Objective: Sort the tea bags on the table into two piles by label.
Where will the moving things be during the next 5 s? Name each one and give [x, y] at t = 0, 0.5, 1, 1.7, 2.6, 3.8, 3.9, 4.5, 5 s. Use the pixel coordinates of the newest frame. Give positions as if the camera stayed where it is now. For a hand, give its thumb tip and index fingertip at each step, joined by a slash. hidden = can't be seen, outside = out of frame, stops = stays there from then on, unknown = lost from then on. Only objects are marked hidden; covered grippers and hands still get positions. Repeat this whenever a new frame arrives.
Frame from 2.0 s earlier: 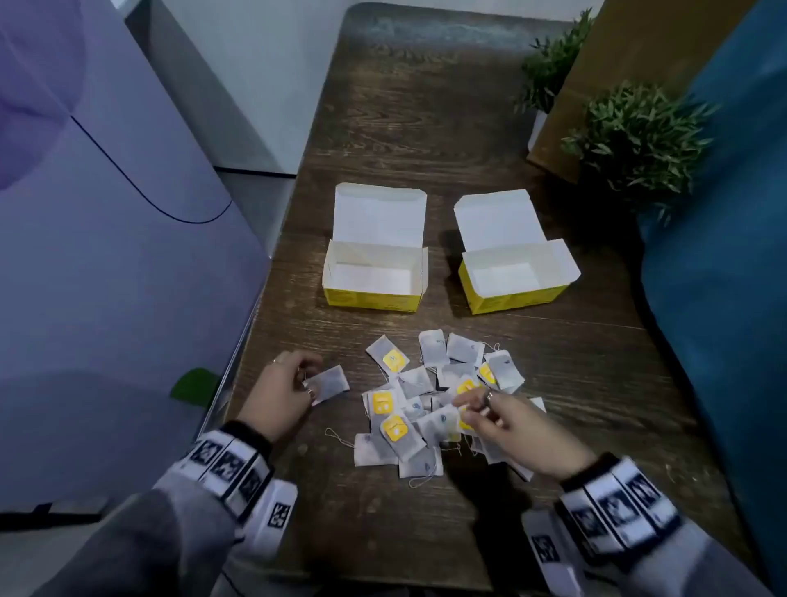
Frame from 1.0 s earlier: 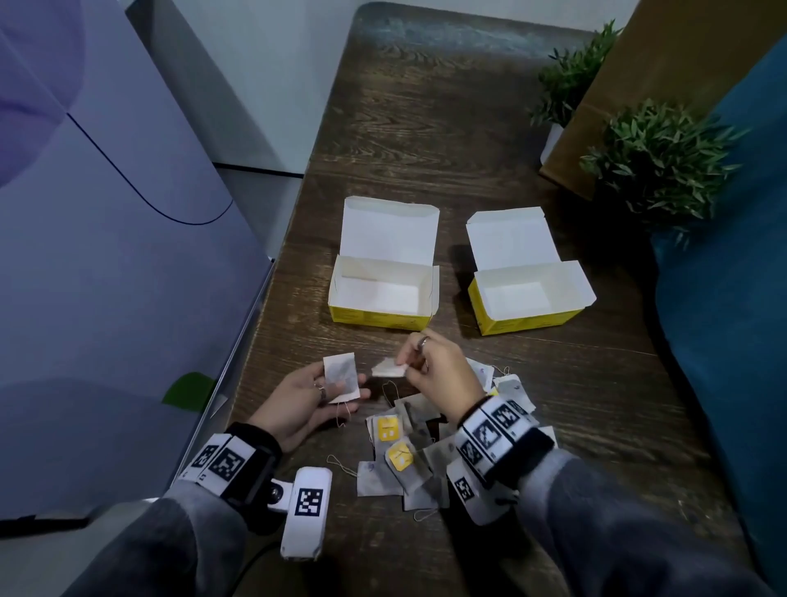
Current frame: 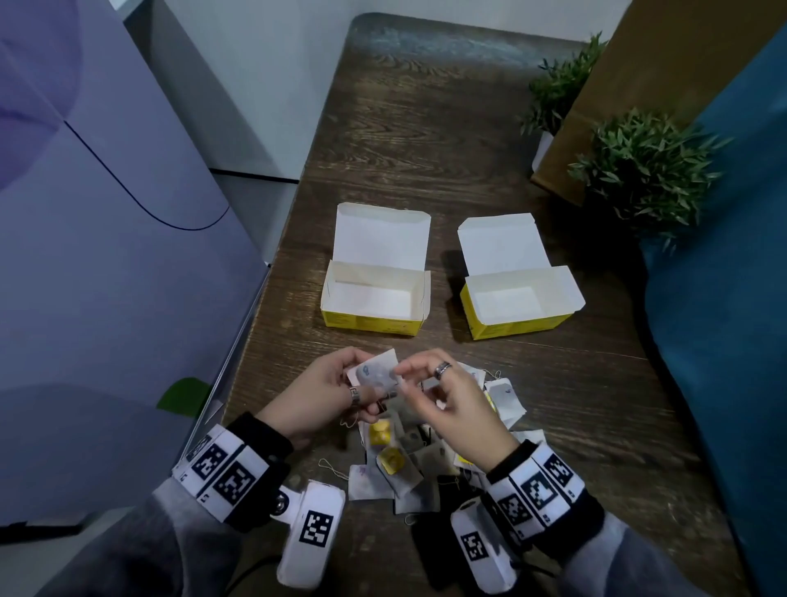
white tea bag: [371, 374] [330, 380] [300, 366] [302, 370] stops
white tea bag: [379, 369] [329, 377] [298, 363] [296, 366] [293, 372] stops
white tea bag: hidden [403, 366] [386, 366] [288, 345] [297, 361] stops
tea bag with yellow tag: [380, 432] [380, 432] [380, 432] [380, 432] [387, 416] [360, 385] [365, 383] [481, 381] [537, 359]
left hand: [383, 391]/[387, 372] [322, 378]/[323, 373] [295, 357]/[294, 336] [293, 352]/[286, 350] [308, 372]/[278, 346] [351, 386]/[360, 381] [354, 381]/[369, 376] [465, 386]/[459, 354] [461, 409]/[460, 378]
right hand: [398, 386]/[393, 377] [391, 380]/[408, 353] [395, 368]/[394, 365] [376, 378]/[368, 365] [387, 418]/[401, 411] [407, 401]/[413, 366] [417, 409]/[419, 384] [476, 388]/[478, 388] [544, 369]/[548, 363]

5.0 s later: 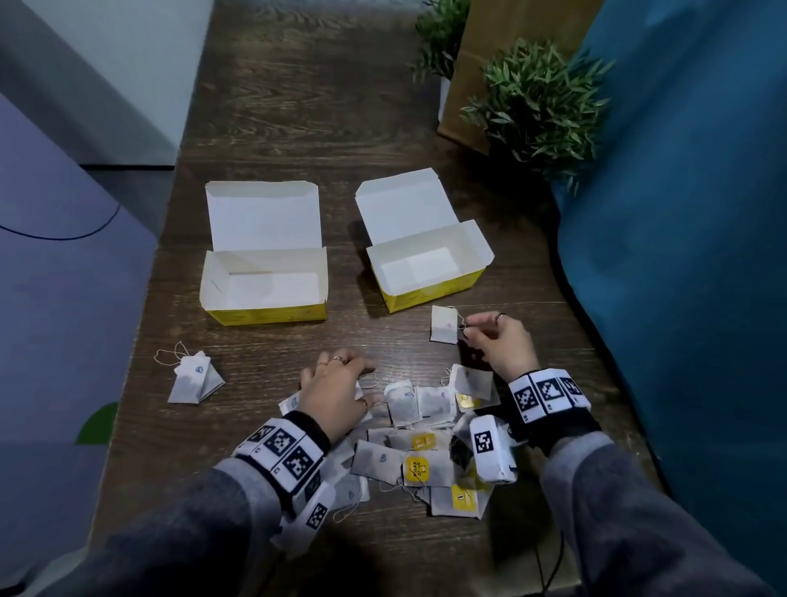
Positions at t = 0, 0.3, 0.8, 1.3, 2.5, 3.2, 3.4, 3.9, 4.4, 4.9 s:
tea bag with yellow tag: [471, 386] [471, 387] [464, 347] [397, 343] [466, 324] stops
white tea bag: hidden hidden hidden hidden [472, 368] [409, 351] [432, 353] [485, 332] stops
white tea bag: [401, 402] [401, 402] [401, 402] [401, 402] [401, 402] [401, 402] [401, 402] [443, 400] [364, 374] [281, 386]
white tea bag: hidden [475, 431] [475, 431] [475, 431] [475, 431] [475, 431] [475, 431] [475, 431] [474, 443] [415, 363]
left hand: [381, 388]/[378, 356] [357, 408]/[367, 367] [380, 374]/[381, 354] [374, 351]/[378, 349] [354, 409]/[357, 381] [411, 365]/[397, 330] [426, 367]/[418, 328] [434, 390]/[447, 375] [364, 370]/[363, 367] [271, 396]/[294, 364]
right hand: [464, 330]/[467, 324] [472, 400]/[474, 375] [468, 346]/[480, 348] [408, 350]/[408, 345] [472, 383]/[481, 357] [429, 340]/[428, 332] [437, 348]/[441, 349] [485, 344]/[495, 343] [470, 447]/[475, 429] [411, 364]/[407, 353]

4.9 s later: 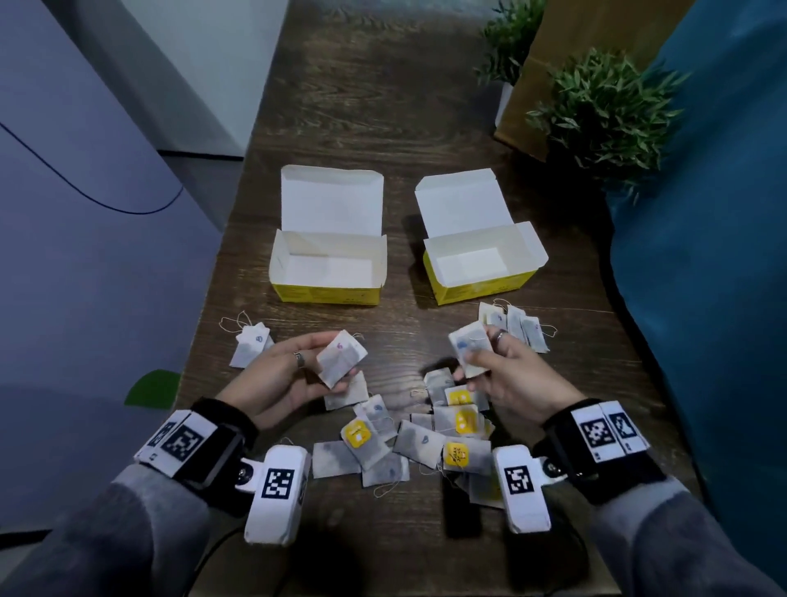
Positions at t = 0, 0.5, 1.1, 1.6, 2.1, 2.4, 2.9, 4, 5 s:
white tea bag: [339, 358] [348, 357] [509, 321] stops
white tea bag: [471, 348] [384, 343] [543, 328] [521, 329] stops
tea bag with yellow tag: [364, 441] [364, 441] [364, 441] [364, 441] [365, 435] [373, 384] [345, 375] [321, 385] [321, 385]
white tea bag: [347, 391] [347, 391] [344, 389] [329, 381] [286, 392] [293, 395] [306, 392] [256, 367] [274, 373]
white tea bag: [439, 384] [439, 384] [439, 384] [393, 380] [383, 416] [409, 369] [360, 346] [262, 337] [303, 336]
tea bag with yellow tag: [419, 443] [419, 443] [419, 443] [419, 443] [419, 443] [419, 443] [419, 443] [419, 443] [431, 372]
left hand: [328, 366]/[351, 340] [357, 365]/[347, 324] [345, 396]/[345, 351] [338, 377]/[333, 377] [282, 351]/[313, 366] [276, 349]/[320, 368] [328, 376]/[341, 363] [261, 348]/[268, 336] [249, 362]/[262, 329]
right hand: [461, 352]/[459, 340] [369, 357]/[375, 353] [532, 335]/[540, 339] [386, 393]/[392, 388] [376, 426]/[375, 416] [394, 375]/[404, 372] [341, 365]/[361, 355] [364, 369]/[360, 345] [424, 363]/[433, 360]

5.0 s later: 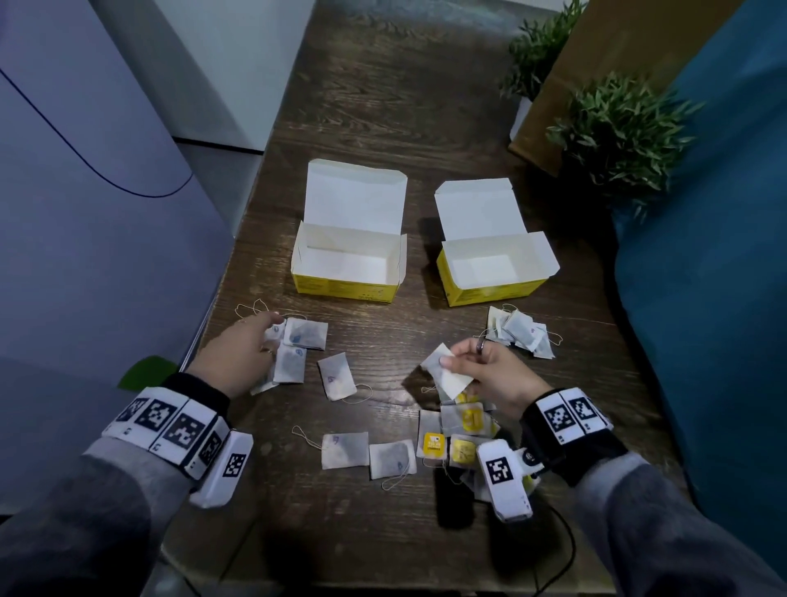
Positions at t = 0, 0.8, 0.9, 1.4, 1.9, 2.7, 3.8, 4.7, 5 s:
tea bag with yellow tag: [337, 375] [337, 375] [337, 375] [337, 375] [331, 366] [426, 363] [536, 363] hidden hidden
white tea bag: [344, 450] [352, 477] [351, 479] [329, 404] [298, 384] [424, 355] [530, 341] stops
white tea bag: [392, 459] [392, 459] [392, 459] [392, 459] [392, 459] [392, 459] [403, 454] [386, 393] [395, 380]
tea bag with yellow tag: [446, 369] [311, 325] [302, 324] [324, 351] stops
white tea bag: hidden hidden hidden hidden [449, 380] [449, 380] [449, 380] [499, 373] [429, 333]
left hand: [267, 348]/[280, 317] [332, 460]/[338, 455] [340, 464]/[343, 446] [324, 411]/[327, 390] [289, 386]/[294, 351] [420, 342]/[413, 314] [403, 447]/[414, 447] [395, 349]/[408, 366] [393, 328]/[415, 354]
right hand: [439, 360]/[448, 358] [321, 321]/[319, 310] [310, 323]/[299, 311] [343, 303]/[338, 308] [327, 387]/[335, 347] [431, 357]/[437, 349] [500, 409]/[502, 391] [500, 358]/[505, 357] [438, 334]/[446, 337]

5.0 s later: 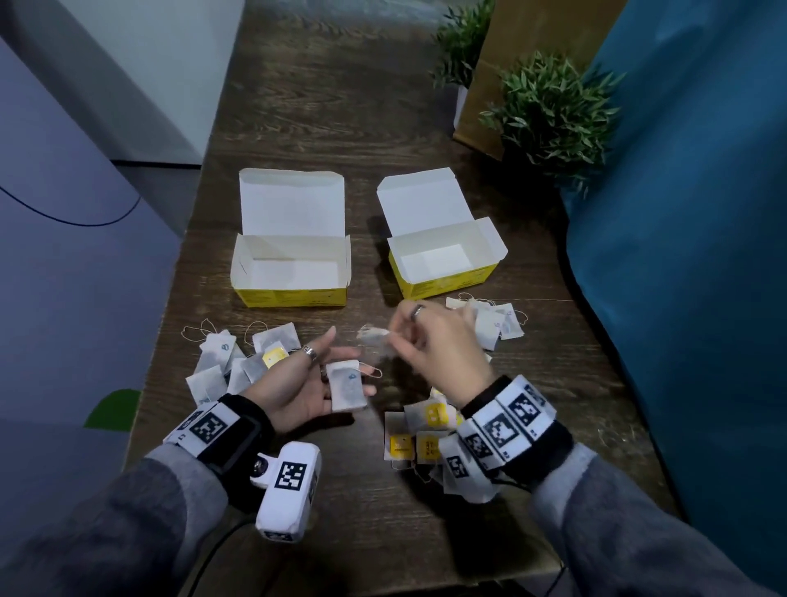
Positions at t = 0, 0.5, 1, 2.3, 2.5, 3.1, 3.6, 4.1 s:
white tea bag: [347, 385] [273, 359] hidden hidden hidden hidden hidden hidden
tea bag with yellow tag: [441, 388] [443, 385] [448, 383] [239, 359] stops
white tea bag: [373, 334] hidden hidden [418, 348] [436, 336] [447, 342] stops
tea bag with yellow tag: [430, 416] [430, 416] [430, 416] [430, 415] [458, 404] [491, 359] [452, 363] [428, 354]
left hand: [339, 332]/[367, 356] [280, 374]/[296, 347] [236, 369]/[239, 330] [407, 347]/[412, 342] [420, 333]/[435, 333] [433, 345]/[438, 339] [432, 363]/[435, 354] [409, 355]/[404, 352]
right hand: [382, 333]/[390, 335] [442, 379]/[442, 370] [453, 383]/[453, 380] [433, 425]/[437, 408] [474, 397]/[470, 397] [496, 368]/[508, 365] [458, 367]/[463, 370] [466, 362]/[474, 358]

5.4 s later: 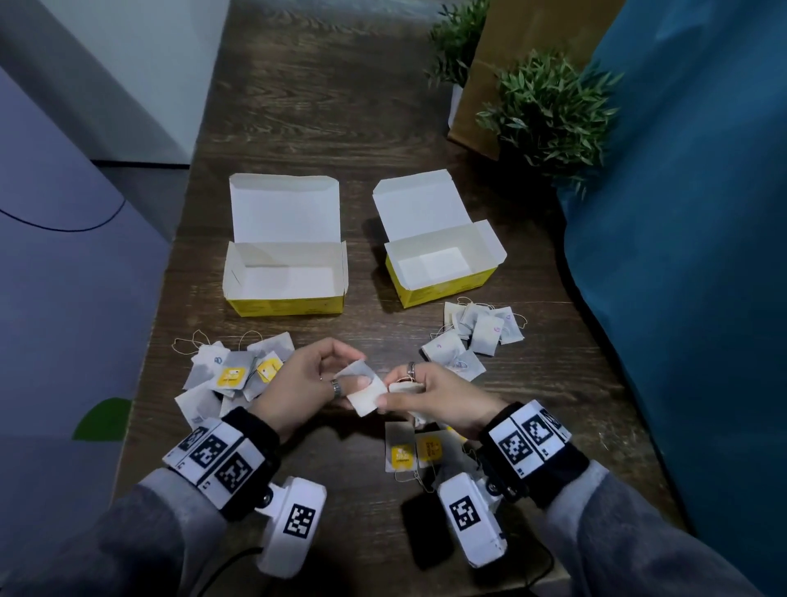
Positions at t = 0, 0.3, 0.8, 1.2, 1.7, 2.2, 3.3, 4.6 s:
tea bag with yellow tag: [363, 386] [470, 356] [485, 344] [476, 342] [279, 360] [286, 367] stops
tea bag with yellow tag: [401, 448] [401, 448] [400, 455] [382, 416] [281, 408] [288, 396] [480, 333] hidden
tea bag with yellow tag: [434, 448] [434, 448] [434, 448] [434, 448] hidden hidden [444, 447] [466, 337]
tea bag with yellow tag: [453, 421] [453, 421] [453, 421] [453, 421] [453, 421] [453, 421] [453, 421] [393, 386]
left hand: [367, 379]/[364, 359] [387, 391]/[390, 372] [400, 429]/[415, 424] [384, 403]/[378, 402] [266, 422]/[280, 393] [271, 401]/[267, 388] [445, 455]/[448, 409] [388, 396]/[387, 391]
right hand: [376, 401]/[376, 395] [457, 340]/[463, 347] [470, 352]/[462, 325] [464, 337]/[484, 348] [294, 354]/[296, 363] [308, 383]/[300, 373] [487, 349]/[500, 341] [481, 338]/[480, 346]

